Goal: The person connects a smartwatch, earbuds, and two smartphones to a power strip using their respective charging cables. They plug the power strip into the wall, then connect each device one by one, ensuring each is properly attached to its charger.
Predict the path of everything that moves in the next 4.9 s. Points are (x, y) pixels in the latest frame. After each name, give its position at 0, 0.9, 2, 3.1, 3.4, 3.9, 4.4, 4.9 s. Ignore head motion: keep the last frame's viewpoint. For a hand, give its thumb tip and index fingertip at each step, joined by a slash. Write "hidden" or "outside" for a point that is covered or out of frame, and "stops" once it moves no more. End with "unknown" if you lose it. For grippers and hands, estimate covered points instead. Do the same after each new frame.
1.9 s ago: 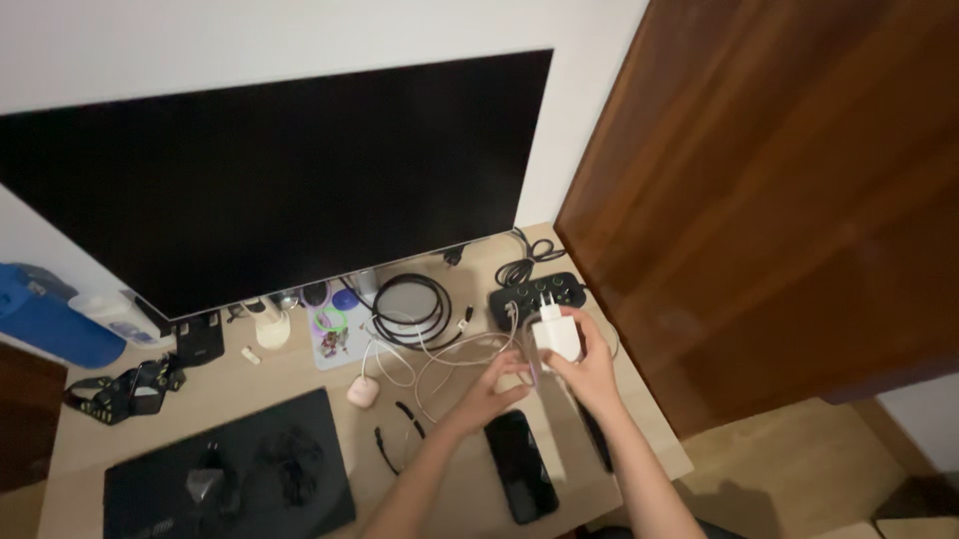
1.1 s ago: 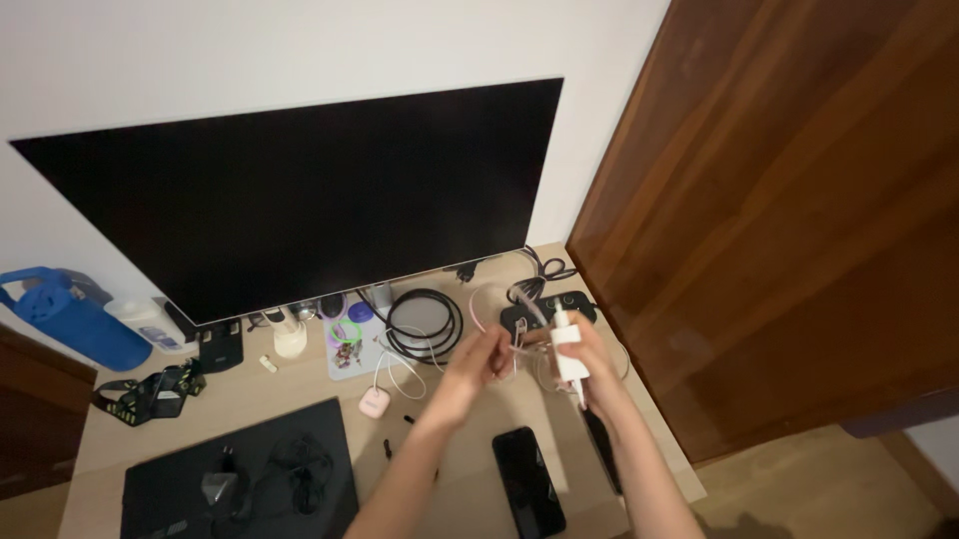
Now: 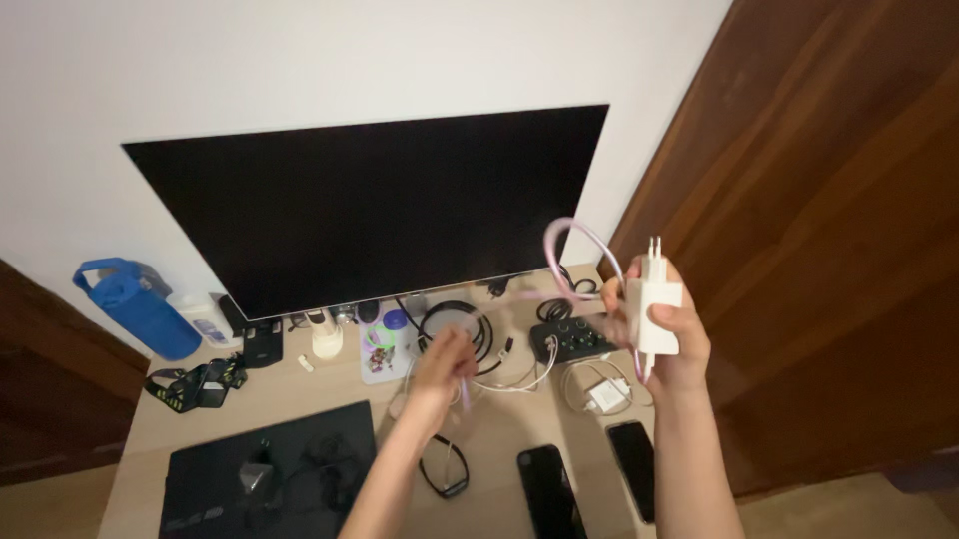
white charger with pink cable: (653, 311) (602, 312) (633, 261) (638, 318) (629, 317) (610, 316) (607, 318) (601, 325)
left hand: (461, 336)/(465, 351) (509, 367)/(497, 308) (473, 390)/(460, 391) (511, 395)/(506, 388) (551, 371)/(546, 361) (569, 362)/(563, 355) (563, 367)/(559, 357) (555, 379)/(557, 369)
right hand: (657, 310)/(633, 275) (627, 304)/(571, 303) (645, 264)/(605, 250) (631, 337)/(643, 313) (623, 339)/(621, 317) (609, 337)/(595, 316) (609, 338)/(593, 322) (605, 351)/(591, 333)

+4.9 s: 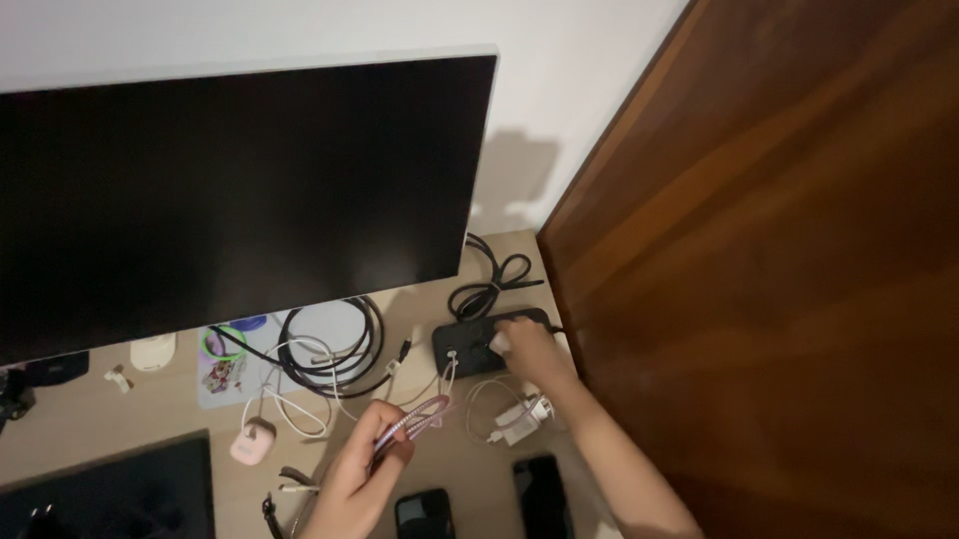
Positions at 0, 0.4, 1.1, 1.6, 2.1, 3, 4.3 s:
white charger with pink cable: (501, 343) (508, 339) (496, 356) (482, 387) (454, 425) (472, 401) (497, 363)
black smartphone in dark case: (424, 517) (424, 517) (424, 517) (424, 517) (424, 517) (447, 488) (350, 382)
left hand: (402, 452)/(404, 440) (410, 449)/(409, 437) (406, 398)/(425, 388) (253, 511)/(237, 485) (159, 505)/(180, 498) (242, 490)/(267, 489) (408, 459)/(424, 439)
right hand: (515, 354)/(501, 329) (501, 346)/(502, 316) (408, 488)/(404, 482) (408, 475)/(394, 476) (399, 502)/(394, 492) (424, 518)/(484, 476) (320, 418)/(401, 349)

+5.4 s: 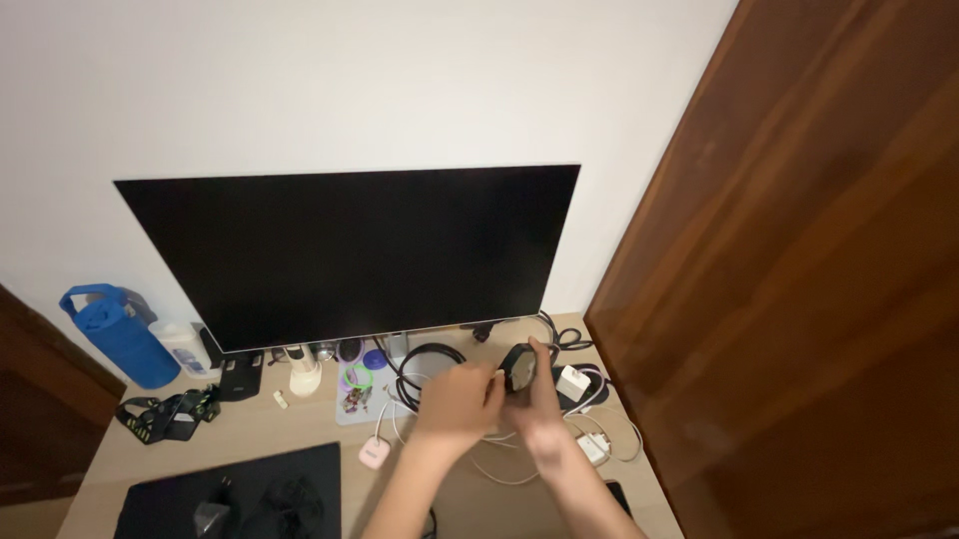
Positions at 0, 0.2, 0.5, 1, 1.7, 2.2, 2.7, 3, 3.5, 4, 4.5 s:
black smartphone in dark case: (518, 370) (517, 368) (516, 370) (514, 370) (524, 483) (508, 520) (498, 516) (497, 516) (495, 516) (505, 529) (505, 529)
left hand: (499, 378)/(489, 384) (497, 374)/(488, 386) (497, 374)/(486, 387) (495, 397)/(480, 406) (471, 467)/(475, 462) (475, 495)/(476, 499) (465, 514)/(467, 520) (467, 517)/(470, 523) (473, 520)/(473, 525) (487, 508)/(489, 514) (521, 474)/(524, 476)
right hand: (534, 340)/(504, 347) (534, 339)/(499, 350) (534, 343)/(501, 351) (526, 346)/(499, 348) (502, 513)/(545, 476) outside/(530, 510) outside/(522, 514) outside/(523, 513) outside/(520, 511) (523, 533)/(543, 509) (601, 461)/(608, 458)

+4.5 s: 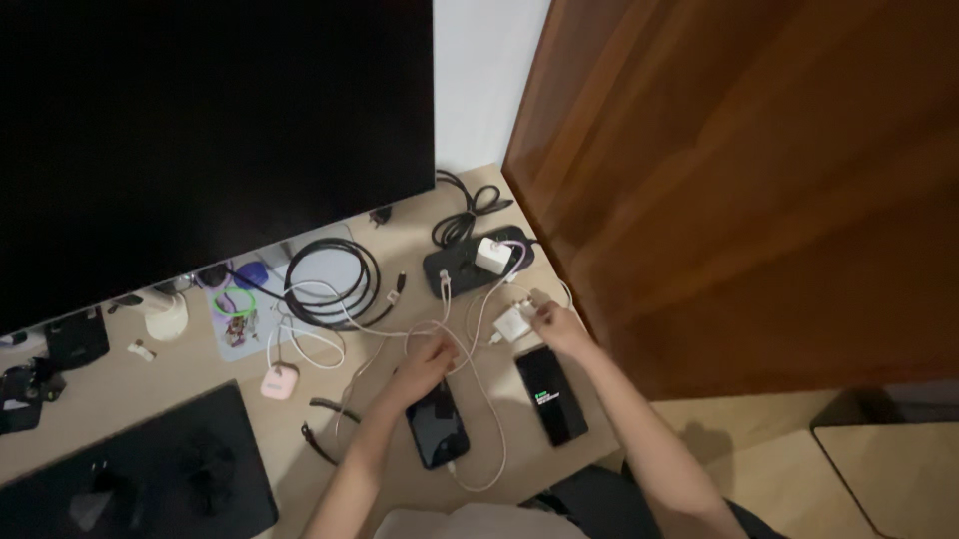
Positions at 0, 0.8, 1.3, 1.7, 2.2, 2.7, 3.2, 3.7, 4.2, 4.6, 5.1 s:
white charger with white cable: (514, 322) (505, 327) (514, 329) (522, 318) (509, 278) (502, 261) (472, 257) (502, 247) (541, 206) (589, 201) (518, 286)
left hand: (449, 351)/(454, 350) (460, 336)/(463, 337) (461, 339)/(465, 342) (468, 339)/(471, 343) (513, 308)/(494, 255) (519, 270)/(487, 238) (494, 267)/(457, 238) (437, 234)/(445, 213) (487, 286)/(436, 260) (460, 240)/(475, 253) (495, 204)/(508, 231)
right hand: (530, 318)/(538, 311) (511, 354)/(499, 311) (514, 355)/(504, 326) (527, 345)/(513, 299) (505, 296)/(505, 261) (504, 291)/(507, 249) (530, 281)/(524, 270) (525, 256)/(514, 220) (534, 228)/(535, 186) (585, 232)/(590, 209) (535, 290)/(507, 250)

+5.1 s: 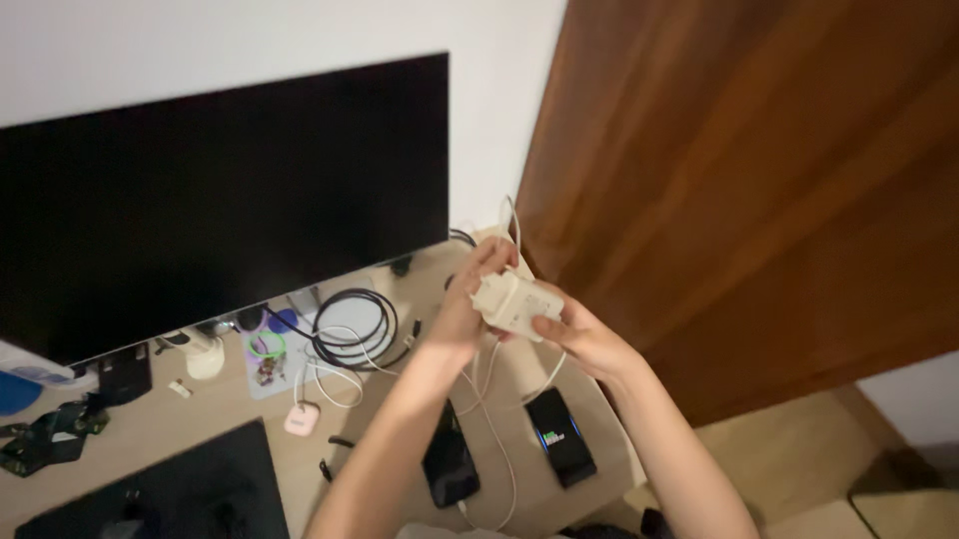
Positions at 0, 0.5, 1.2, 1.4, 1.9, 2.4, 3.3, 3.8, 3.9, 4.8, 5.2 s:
white charger with white cable: (517, 304) (543, 312) (579, 320) (571, 317) (555, 319) (551, 277) (531, 269) (529, 269) (529, 270) (527, 278) (529, 269)
left hand: (500, 246)/(511, 268) (482, 238)/(499, 260) (351, 205)/(368, 230) (316, 214)/(338, 251) (295, 217)/(280, 248) (372, 245)/(394, 259) (402, 250)/(421, 258) (407, 251)/(426, 257) (408, 250)/(425, 259) (401, 254)/(419, 260) (393, 257)/(415, 253)
right hand: (535, 320)/(512, 291) (574, 333)/(535, 306) (581, 325)/(576, 328) (574, 324)/(572, 329) (558, 329)/(560, 327) (550, 296)/(563, 283) (528, 305)/(533, 293) (526, 306)/(531, 294) (524, 305)/(529, 293) (526, 314)/(528, 306) (537, 288)/(546, 266)

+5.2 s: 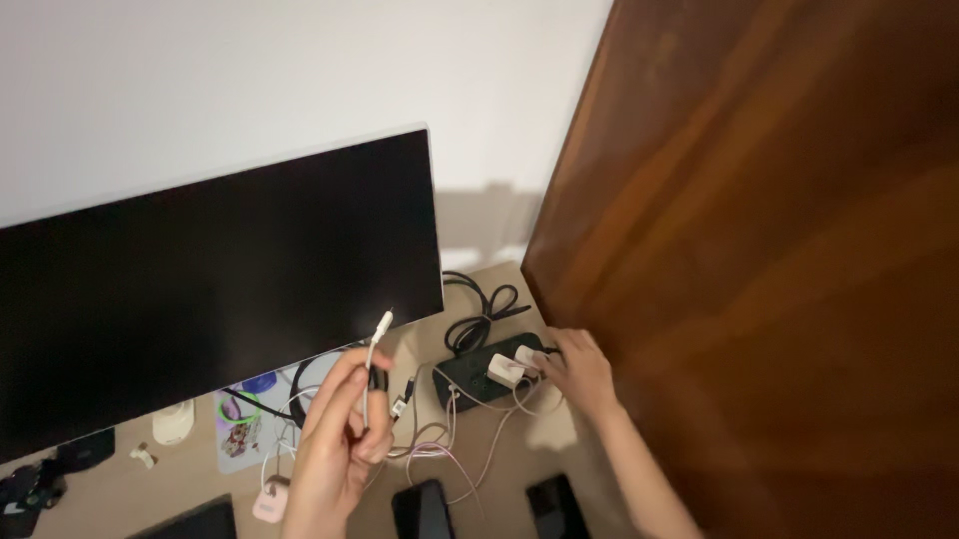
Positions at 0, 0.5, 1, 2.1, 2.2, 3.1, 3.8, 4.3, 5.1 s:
white charger with white cable: (529, 358) (523, 385) (512, 402) hidden hidden hidden hidden (514, 401) (514, 401)
black smartphone with blue edges: (557, 509) (551, 497) (554, 483) (506, 308) (509, 305) (500, 306) (546, 378) (557, 444) (553, 451)
left hand: (357, 376)/(384, 368) (353, 394)/(372, 391) (348, 413)/(377, 398) (423, 424)/(431, 432) (428, 424)/(433, 431) (424, 421)/(423, 421) (418, 458)/(421, 445) (426, 461)/(427, 450) (418, 463)/(414, 456)
right hand: (541, 357)/(553, 332) (534, 521)/(577, 475) (540, 520)/(584, 463) (516, 292)/(506, 317) (517, 289)/(508, 312) (498, 298)/(483, 305) (518, 390)/(554, 344) (535, 459)/(567, 422) (535, 468)/(574, 422)

